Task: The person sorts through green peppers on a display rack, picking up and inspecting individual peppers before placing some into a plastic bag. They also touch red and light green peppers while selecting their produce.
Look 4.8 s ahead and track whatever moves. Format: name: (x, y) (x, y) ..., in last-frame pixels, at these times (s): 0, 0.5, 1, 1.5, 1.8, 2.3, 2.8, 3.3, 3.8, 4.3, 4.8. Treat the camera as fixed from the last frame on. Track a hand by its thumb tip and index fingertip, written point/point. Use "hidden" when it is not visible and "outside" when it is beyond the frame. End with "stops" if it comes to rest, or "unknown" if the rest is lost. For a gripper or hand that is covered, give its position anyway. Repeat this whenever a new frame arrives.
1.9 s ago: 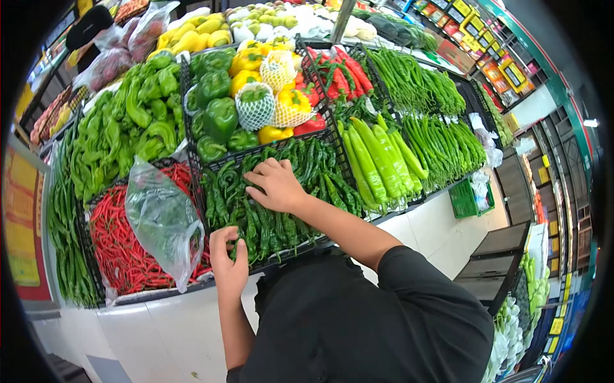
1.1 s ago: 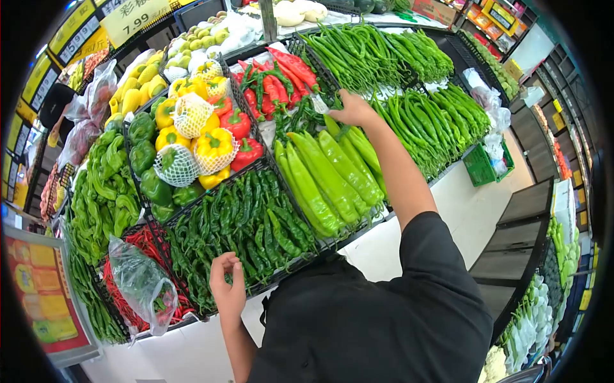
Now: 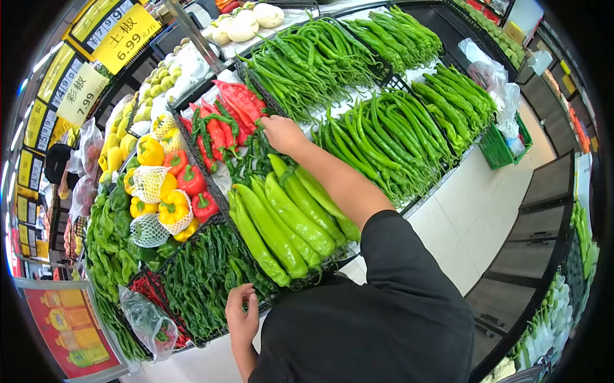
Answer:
curved green pepper: hidden hidden (248, 289) (242, 304) (232, 315) (183, 330) (180, 319) (186, 314) (195, 324) (217, 324) (227, 316)
long wrinkled green pepper: (261, 134) (248, 129) (238, 278) (246, 293) (244, 301) (218, 308) (235, 308) (238, 310) hidden hidden hidden
bunch of twisted dark green peppers: hidden hidden hidden hidden hidden hidden hidden hidden (253, 156) (255, 148) (278, 140)
left hand: (253, 296)/(250, 286) (248, 291)/(244, 280) (259, 282)/(251, 270) (251, 298)/(245, 293) (238, 309)/(236, 304) (182, 322)/(186, 319) (181, 312)/(185, 310) (188, 307)/(191, 305) (199, 317)/(201, 315) (220, 314)/(222, 312) (232, 306)/(232, 303)
right hand: (267, 131)/(266, 126) (235, 107)/(234, 100) (208, 260)/(202, 272) (246, 285)/(242, 289) (255, 284)/(250, 287) (226, 312)/(218, 308) (233, 309)/(230, 304) (235, 310)/(230, 305) (263, 160)/(267, 140) (258, 154)/(265, 144) (279, 154)/(284, 136)

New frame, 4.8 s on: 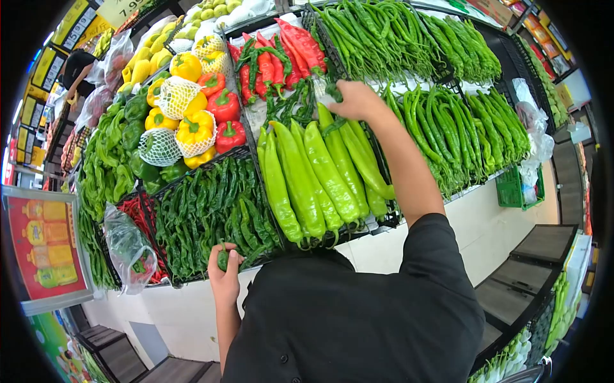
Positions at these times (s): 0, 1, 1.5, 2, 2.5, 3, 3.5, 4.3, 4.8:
curved green pepper: (224, 259) (232, 265) (227, 251) (221, 277) (190, 272) (173, 267) (172, 260) (178, 267) (185, 268)
bunch of twisted dark green peppers: (333, 92) (338, 69) (274, 226) (260, 239) (246, 175) (244, 186) (256, 167) (237, 186) (251, 185)
left hand: (233, 249)/(233, 247) (240, 256)/(242, 252) (229, 249)/(234, 220) (234, 272)/(233, 257) (195, 266)/(199, 260) (178, 262)/(180, 258) (177, 256)/(179, 252) (184, 261)/(186, 257) (192, 263)/(194, 259)
right hand: (331, 106)/(340, 91) (334, 71)/(344, 67) (263, 238)/(250, 222) (251, 250)/(246, 245) (244, 185)/(247, 169) (241, 196)/(248, 182) (240, 179)/(263, 155) (249, 186)/(228, 186) (265, 186)/(250, 183)

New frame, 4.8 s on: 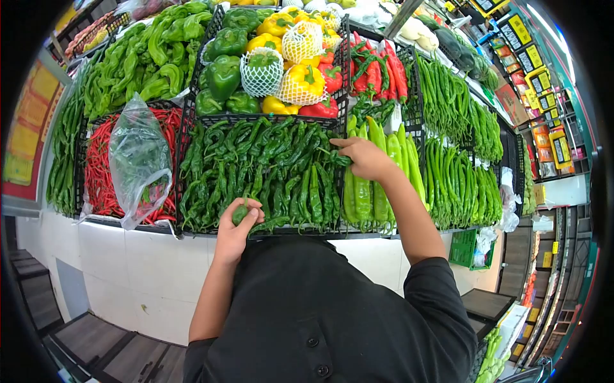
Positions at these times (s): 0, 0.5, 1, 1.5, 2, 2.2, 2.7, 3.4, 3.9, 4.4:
curved green pepper: (240, 214) (243, 211) (242, 214) (244, 212) (245, 210) (239, 211) (235, 208) (276, 218) (298, 174) (289, 153)
bunch of twisted dark green peppers: (338, 158) (332, 156) (348, 134) (332, 160) (332, 155) (332, 155) (332, 155) hidden hidden hidden
left hand: (256, 210)/(258, 207) (259, 208)/(262, 205) (258, 211)/(259, 208) (259, 208)/(261, 206) (260, 208)/(263, 205) (254, 208)/(257, 205) (250, 204)/(252, 198) (262, 202)/(262, 198) (277, 201)/(280, 192) (270, 212)/(272, 200)
right hand: (359, 165)/(342, 156) (351, 159)/(331, 146) (338, 146)/(342, 128) (333, 170)/(328, 156) (308, 199)/(293, 193) (298, 208)/(285, 199) (305, 215)/(286, 200) (294, 196)/(292, 188) (308, 155)/(314, 160) (289, 143)/(297, 147)

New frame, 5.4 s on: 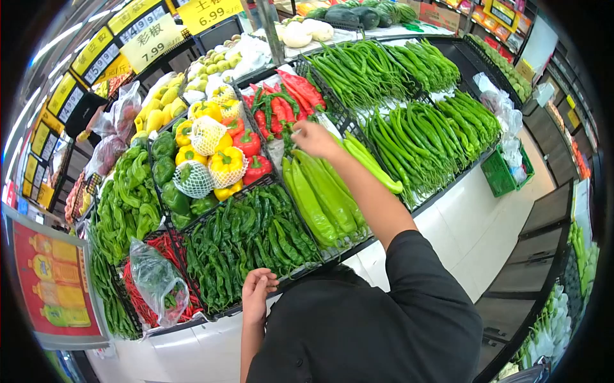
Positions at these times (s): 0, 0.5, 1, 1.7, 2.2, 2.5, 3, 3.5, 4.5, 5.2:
bunch of long green peppers: hidden (308, 140) (308, 140) (308, 140) (308, 140) (307, 137) (302, 117) (269, 195) (223, 244) (194, 239)
left hand: (264, 276)/(268, 271) (289, 268)/(292, 262) (280, 277)/(282, 271) (289, 266)/(292, 261) (289, 268)/(292, 262) (290, 269)/(293, 264) (295, 270)/(299, 265) (272, 233)/(279, 210) (216, 291)/(218, 282) (192, 256)/(184, 250)
right hand: (292, 137)/(295, 132) (310, 127)/(317, 118) (303, 129)/(317, 115) (307, 128)/(317, 120) (310, 128)/(317, 123) (313, 137)/(316, 123) (309, 110)/(309, 99) (299, 198)/(302, 191) (230, 229)/(224, 218) (199, 232)/(195, 221)

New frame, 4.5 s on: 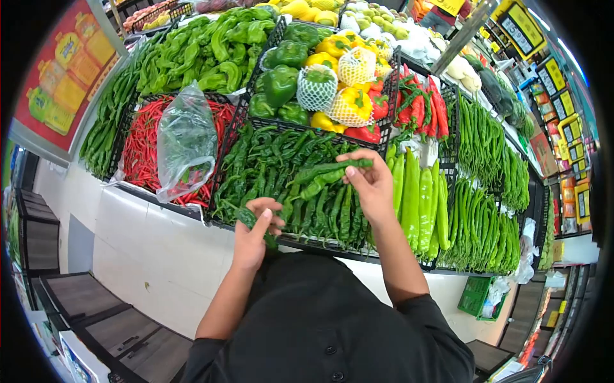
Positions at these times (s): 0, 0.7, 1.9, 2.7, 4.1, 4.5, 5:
bunch of long green peppers: (324, 175) (263, 137) (251, 139) (254, 144) hidden hidden hidden
dark green pepper: (251, 222) hidden hidden hidden (316, 218) (312, 216) (384, 201)
slender green pepper: hidden hidden hidden hidden (449, 136) (468, 134) (453, 185)
left hand: (267, 210)/(271, 201) (250, 151)/(244, 138) (244, 153)/(242, 137) (248, 158)/(247, 142) (327, 219)/(329, 203) (323, 217)/(325, 201) (396, 204)/(397, 180)
right hand: (347, 169)/(351, 155) (274, 135)/(278, 122) (263, 146)/(264, 125) (266, 152)/(266, 133) (452, 141)/(451, 134) (472, 133)/(473, 131) (455, 181)/(456, 173)

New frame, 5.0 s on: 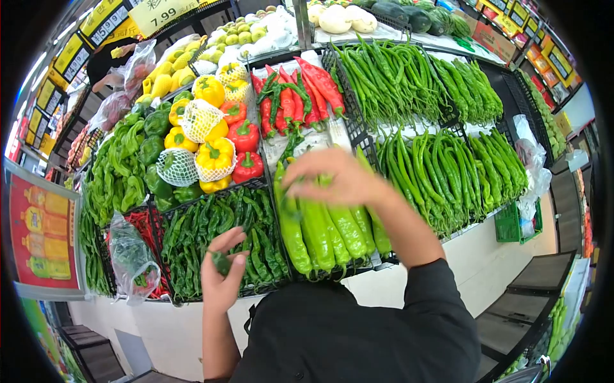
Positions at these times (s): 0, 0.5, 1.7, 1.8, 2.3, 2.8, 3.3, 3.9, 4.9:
dark green pepper: (222, 262) (191, 281) (164, 295) (158, 296) (152, 271) (140, 270) (159, 296) (159, 287) (177, 290)
slender green pepper: (291, 201) (198, 271) (165, 283) (158, 284) (155, 262) (142, 261) (164, 289) (163, 280) (194, 291)
lighter green pepper: hidden (335, 71) (343, 61) (332, 58) (172, 238) (167, 239) (179, 278) (171, 275) hidden
left hand: (241, 255)/(233, 231) (206, 271)/(200, 265) (173, 284)/(166, 280) (166, 285)/(161, 281) (160, 267)/(160, 261) (147, 268)/(146, 261) (164, 297)/(166, 289) (163, 287)/(165, 281) (183, 291)/(185, 281)
right hand: (293, 194)/(286, 185) (337, 83)/(340, 80) (349, 70)/(347, 71) (338, 74)/(337, 73) (168, 224)/(175, 220) (160, 225)/(171, 227) (174, 267)/(184, 267) (173, 273)/(172, 261) (198, 282)/(206, 284)

